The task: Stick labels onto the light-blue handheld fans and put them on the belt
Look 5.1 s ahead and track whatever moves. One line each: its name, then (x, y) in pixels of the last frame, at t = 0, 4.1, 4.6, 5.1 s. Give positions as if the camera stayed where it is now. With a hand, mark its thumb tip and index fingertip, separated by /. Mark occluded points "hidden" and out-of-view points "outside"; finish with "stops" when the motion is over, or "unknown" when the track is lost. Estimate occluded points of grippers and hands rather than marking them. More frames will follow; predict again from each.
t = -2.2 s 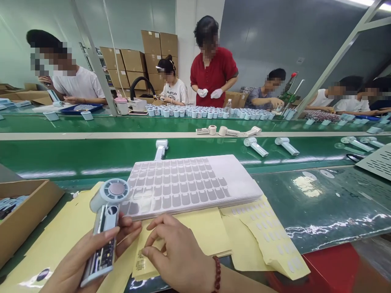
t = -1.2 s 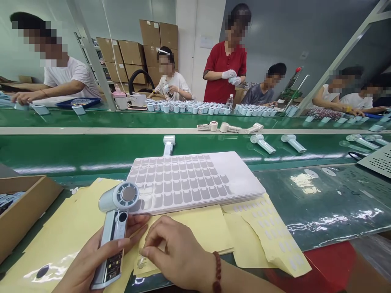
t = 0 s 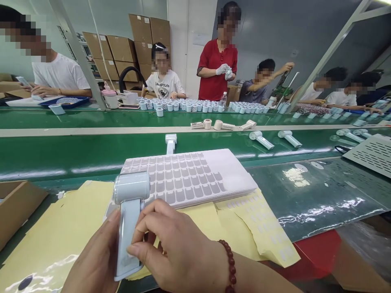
light-blue handheld fan: (130, 221) (137, 143) stops
right hand: (127, 256)/(136, 254) (223, 175)/(220, 165) (222, 170)/(221, 161) (126, 274)/(144, 207)

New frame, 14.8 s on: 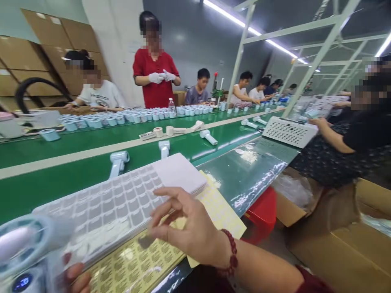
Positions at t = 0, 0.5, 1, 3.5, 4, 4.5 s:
light-blue handheld fan: hidden (40, 291) (34, 292) hidden hidden (98, 246)
grey sticker label: (145, 241) outside outside hidden hidden hidden
right hand: (144, 236)/(152, 194) outside/(80, 257) outside/(77, 255) (161, 217)/(170, 225) (159, 231)/(168, 234) outside/(117, 279)

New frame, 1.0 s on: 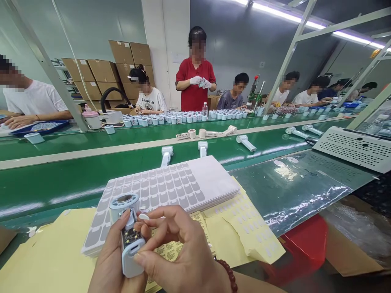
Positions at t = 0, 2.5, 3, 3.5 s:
light-blue handheld fan: (128, 230) hidden hidden (156, 215)
right hand: (134, 265)/(146, 217) (195, 209)/(201, 218) (196, 219)/(200, 226) (148, 255)/(167, 246)

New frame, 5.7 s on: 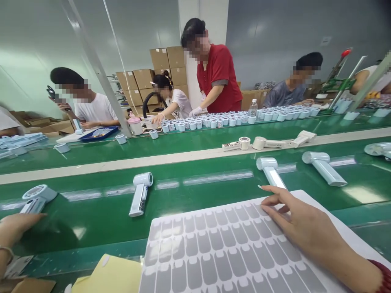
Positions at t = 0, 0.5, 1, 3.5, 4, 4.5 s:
grey sticker label: hidden (262, 202) (289, 220) hidden hidden hidden
right hand: (267, 204)/(262, 190) (272, 199)/(267, 187) (304, 220)/(292, 190) outside outside unknown

